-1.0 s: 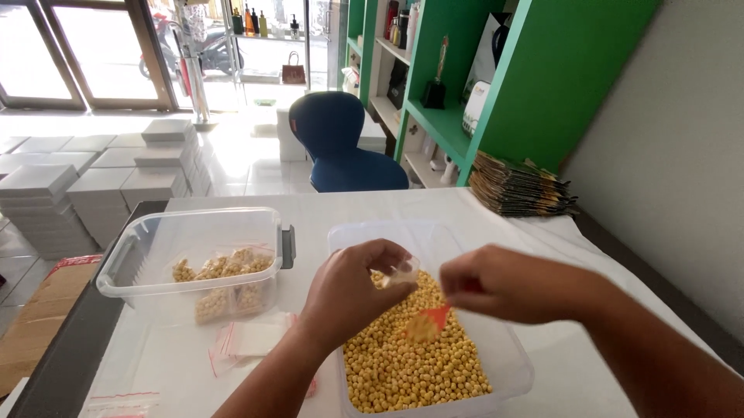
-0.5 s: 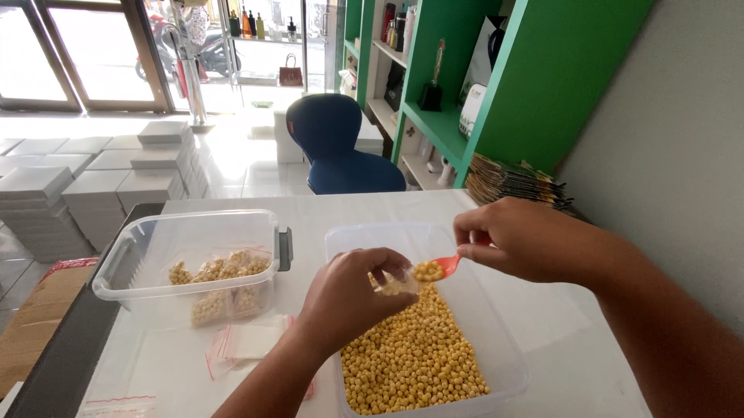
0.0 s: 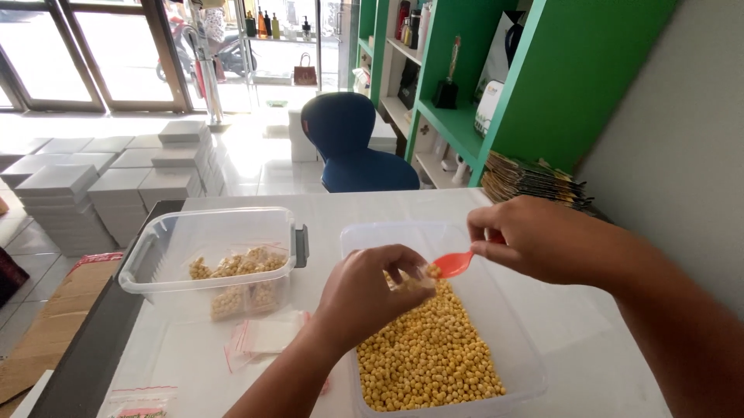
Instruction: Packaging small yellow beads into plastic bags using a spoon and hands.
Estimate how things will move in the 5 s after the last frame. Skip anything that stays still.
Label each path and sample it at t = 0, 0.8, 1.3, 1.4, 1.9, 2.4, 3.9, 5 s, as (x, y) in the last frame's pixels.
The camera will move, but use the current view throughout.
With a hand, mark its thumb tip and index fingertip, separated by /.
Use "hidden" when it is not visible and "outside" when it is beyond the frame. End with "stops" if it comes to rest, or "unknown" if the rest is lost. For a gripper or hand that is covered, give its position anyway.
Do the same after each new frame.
red plastic spoon: (460, 260) (439, 336) (432, 341) (438, 332) (472, 263) (464, 249) (467, 245) (435, 359)
small clear zip bag: (412, 282) (414, 262) (410, 265) (412, 266) (413, 280) (416, 280) (412, 280) (405, 296)
left hand: (437, 290)/(426, 272) (431, 269)/(419, 251) (430, 268)/(417, 252) (431, 275)/(419, 255) (439, 292)/(424, 263) (438, 293)/(425, 261) (432, 288)/(423, 265) (436, 285)/(400, 288)
right hand: (471, 249)/(482, 262) (456, 319)/(451, 322) (445, 325)/(453, 328) (451, 317)/(462, 322) (482, 253)/(498, 263) (474, 241)/(491, 253) (480, 238)/(492, 245) (407, 290)/(411, 289)

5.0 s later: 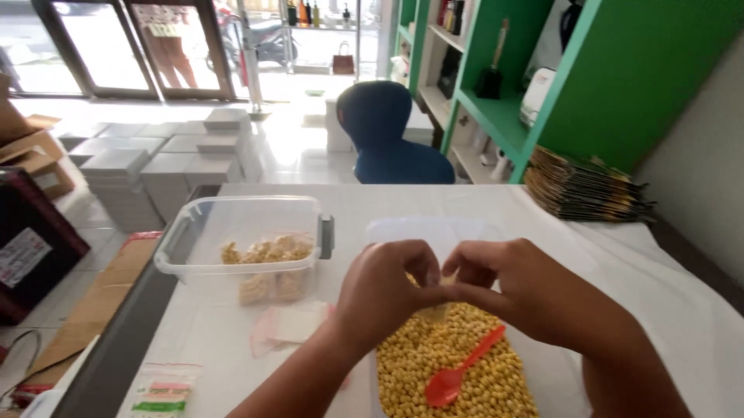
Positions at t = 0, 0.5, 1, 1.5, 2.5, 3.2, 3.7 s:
small clear zip bag: (434, 301) (437, 294) (448, 292) (445, 283) (451, 291) (442, 283) (441, 284)
left hand: (468, 292)/(428, 291) (437, 275)/(438, 275) (445, 273)/(445, 277) (437, 262)/(436, 270) (448, 270)/(447, 280) (432, 267)/(435, 268) (435, 265)/(432, 273)
right hand: (436, 294)/(440, 293) (455, 286)/(449, 288) (454, 278)/(457, 288) (464, 272)/(466, 280) (445, 278)/(453, 287) (465, 272)/(460, 275) (457, 273)/(466, 284)

